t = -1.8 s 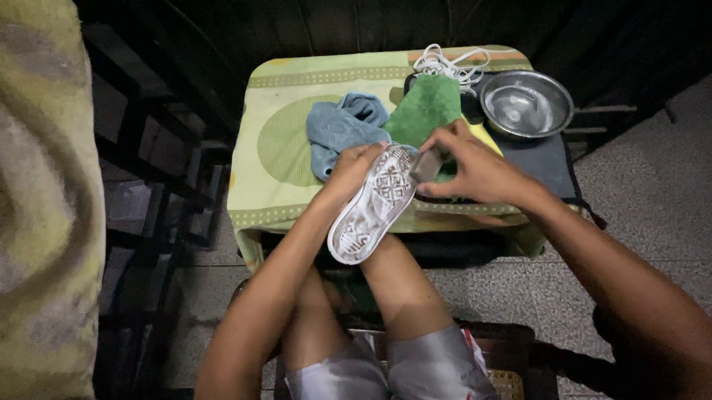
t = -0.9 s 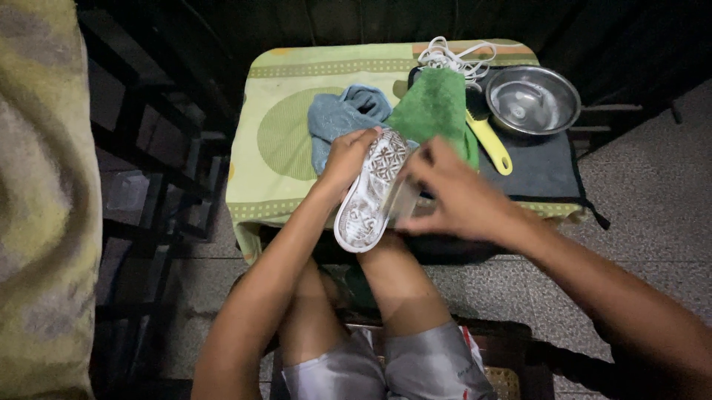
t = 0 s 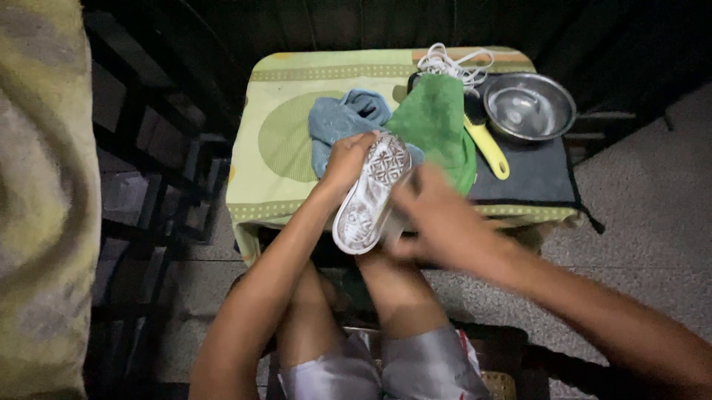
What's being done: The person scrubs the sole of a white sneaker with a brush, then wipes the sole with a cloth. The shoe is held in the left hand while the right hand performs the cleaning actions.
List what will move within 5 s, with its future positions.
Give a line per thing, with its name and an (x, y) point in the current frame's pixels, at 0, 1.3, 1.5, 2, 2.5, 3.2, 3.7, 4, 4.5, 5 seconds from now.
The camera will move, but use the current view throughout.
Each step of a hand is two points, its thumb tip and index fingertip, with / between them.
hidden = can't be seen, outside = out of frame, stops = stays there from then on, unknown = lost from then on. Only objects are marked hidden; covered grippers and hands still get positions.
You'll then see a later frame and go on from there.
white sneaker with brown sole: (372, 193) (379, 189) (372, 194) (372, 193) (378, 187) (376, 194) (380, 197) (381, 194) (377, 212) (383, 195)
wooden scrub brush: (395, 226) (342, 246) (372, 225) (399, 206) (349, 219) (385, 133) (378, 156) (386, 117) (363, 177) (387, 112)
left hand: (388, 130)/(385, 133) (381, 136)/(384, 139) (382, 134)/(383, 136) (383, 131)/(384, 136) (381, 136)/(382, 139) (379, 132)/(384, 140) (366, 162)/(374, 135) (365, 152)/(378, 133) (365, 158)/(378, 135) (369, 154)/(375, 138)
right hand: (390, 252)/(390, 197) (348, 286)/(319, 245) (372, 263)/(365, 219) (396, 241)/(397, 189) (342, 263)/(329, 221) (373, 171)/(372, 124) (374, 195)/(361, 148) (379, 153)/(372, 108) (364, 219)/(345, 179) (379, 137)/(377, 104)

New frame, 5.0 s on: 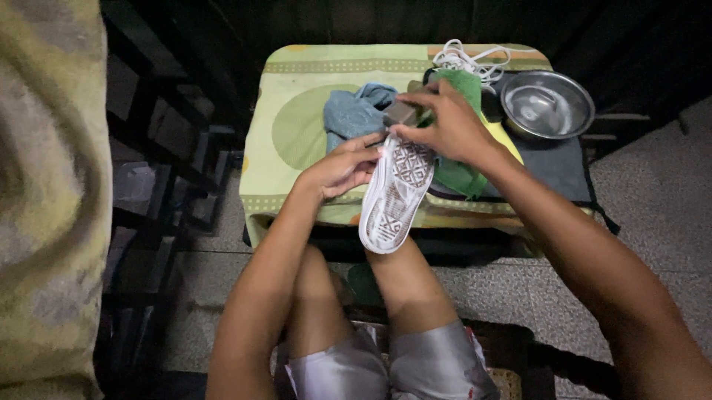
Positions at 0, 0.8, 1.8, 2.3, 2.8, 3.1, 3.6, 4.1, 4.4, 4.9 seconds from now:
white sneaker with brown sole: (396, 191) (393, 189) (389, 189) (368, 174) (355, 178) (378, 189) (373, 196) (369, 212) (375, 207) (392, 204)
wooden scrub brush: (406, 108) (448, 135) (473, 119) (441, 105) (446, 112) (450, 118) (460, 132) stops
blue cloth: (356, 116) (356, 116) (356, 116) (356, 116) (409, 99) (396, 118) (411, 129) (412, 138) (413, 135) (415, 130)
left hand: (384, 150)/(389, 134) (393, 135)/(405, 127) (388, 132)/(397, 133) (384, 112)/(391, 127) (342, 120)/(345, 135) (360, 126)/(355, 152) (359, 139)/(366, 137) (380, 128)/(370, 129) (360, 134)/(359, 130) (350, 143)/(356, 137)
right hand: (397, 133)/(396, 100) (431, 159)/(445, 125) (458, 130)/(471, 101) (443, 117)/(435, 101) (450, 66)/(447, 68) (393, 108)/(396, 98) (377, 154)/(366, 139) (368, 192)/(359, 180) (372, 181)/(361, 172) (362, 136)/(358, 117)

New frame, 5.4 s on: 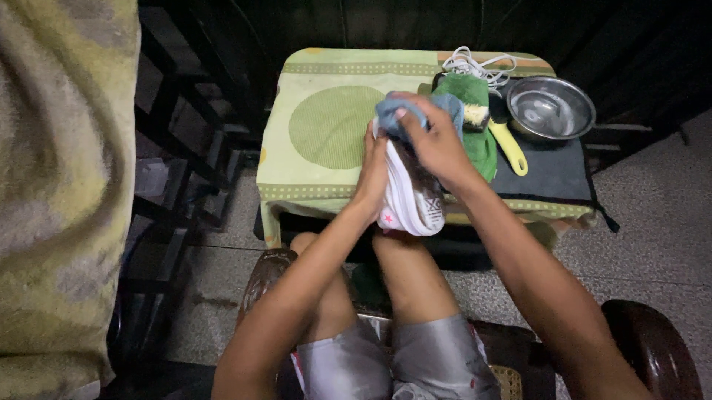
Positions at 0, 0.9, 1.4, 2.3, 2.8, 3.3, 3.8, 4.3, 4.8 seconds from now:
white sneaker with brown sole: (407, 187) (358, 146) (358, 137) (375, 145) (368, 140) (397, 195) (368, 140) (402, 179) (399, 203)
blue cloth: (418, 116) (397, 151) (390, 158) (409, 159) (421, 163) (414, 124) (409, 160) (426, 105) (401, 119)
left hand: (383, 132)/(371, 120) (338, 124)/(355, 126) (345, 100)/(372, 103) (361, 113)/(371, 126) (362, 102)/(372, 120) (355, 113)/(375, 117) (352, 112)/(365, 119) (369, 124)/(398, 140) (369, 127)/(387, 141)
right hand: (398, 111)/(389, 108) (393, 223)/(370, 195) (386, 213)/(362, 156) (418, 252)/(383, 195) (387, 204)/(369, 151) (373, 133)/(361, 93) (396, 238)/(366, 185) (373, 104)/(360, 66) (365, 156)/(346, 128)

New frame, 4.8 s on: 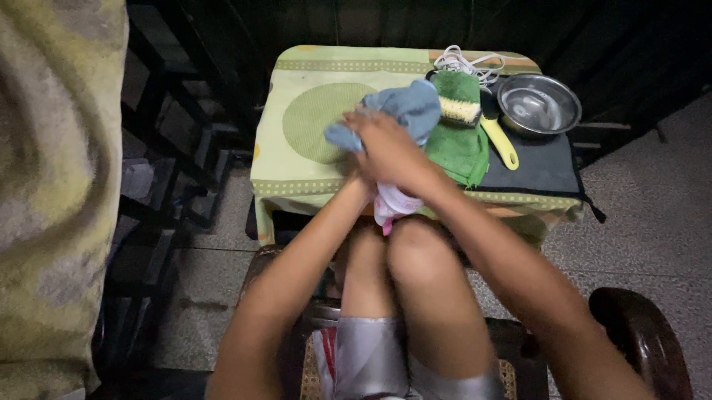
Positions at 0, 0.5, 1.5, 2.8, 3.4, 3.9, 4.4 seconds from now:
white sneaker with brown sole: (395, 198) (392, 168) (391, 189) (383, 151) (387, 154) (373, 155) (373, 158)
blue cloth: (398, 113) (436, 140) (443, 152) (401, 184) (409, 198) (439, 217) (438, 210)
left hand: (366, 121)/(383, 137) (373, 113)/(394, 130) (379, 116)/(394, 124) (356, 110)/(371, 125) (365, 111)/(360, 123) (344, 106)/(356, 109) (341, 115)/(340, 119)
right hand: (362, 150)/(343, 122) (406, 188)/(390, 129) (392, 169)/(384, 117) (414, 193)/(412, 160) (416, 210)/(411, 184) (436, 206)/(409, 178) (413, 191)/(412, 173)

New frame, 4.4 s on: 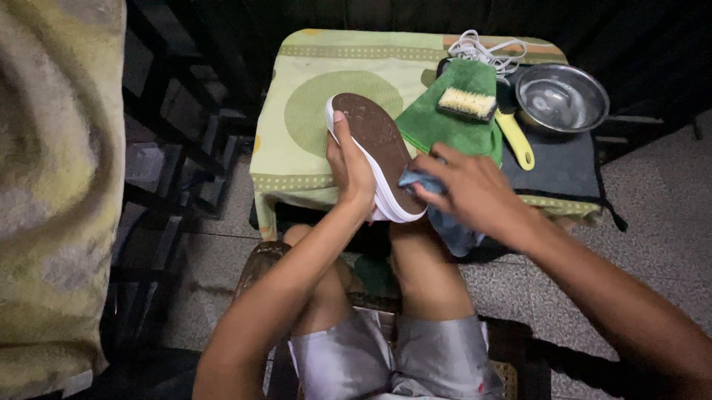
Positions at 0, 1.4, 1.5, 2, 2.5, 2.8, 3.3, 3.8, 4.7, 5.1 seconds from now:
white sneaker with brown sole: (376, 156) (384, 151) (386, 153) (388, 153) (392, 154) (411, 180) (397, 155) (394, 161) (407, 180) (418, 185)
blue cloth: (443, 213) (428, 228) (415, 222) (423, 231) (422, 216) (450, 182) (399, 210) (393, 237) (420, 194) (426, 183)
left hand: (341, 110)/(343, 111) (358, 107)/(368, 103) (362, 107)/(378, 103) (366, 113)/(390, 112) (369, 106)/(397, 100) (392, 117)/(433, 117) (375, 109)/(392, 111) (366, 110)/(391, 113) (391, 120)/(416, 118) (406, 119)/(408, 121)
right hand: (417, 192)/(417, 173) (408, 193)/(413, 176) (399, 204)/(404, 183) (401, 208)/(408, 186) (414, 181)/(430, 165) (449, 125)/(460, 106) (408, 223)/(400, 187) (390, 260)/(373, 229) (424, 194)/(431, 160) (422, 198)/(422, 171)

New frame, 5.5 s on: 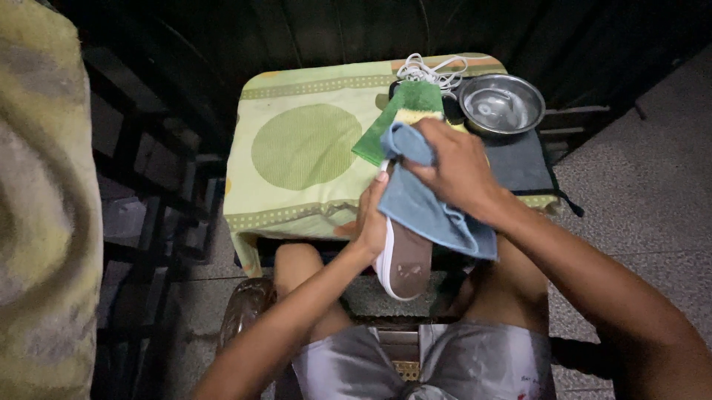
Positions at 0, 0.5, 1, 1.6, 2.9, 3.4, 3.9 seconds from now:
white sneaker with brown sole: (404, 242) (400, 237) (376, 178) (360, 179) (394, 250) (289, 162) (332, 176)
blue cloth: (428, 198) (423, 193) (374, 219) (365, 234) (401, 181) (354, 269) (373, 138)
left hand: (386, 174)/(402, 176) (383, 170)/(407, 183) (355, 150)/(382, 158) (333, 137)/(344, 134) (366, 174)/(394, 188) (223, 131)/(256, 120) (283, 136)/(320, 124)
right hand: (400, 163)/(411, 137) (399, 155)/(415, 132) (363, 238)/(367, 198) (368, 239)/(371, 221) (395, 154)/(413, 138) (353, 261)/(351, 245) (410, 125)/(417, 91)

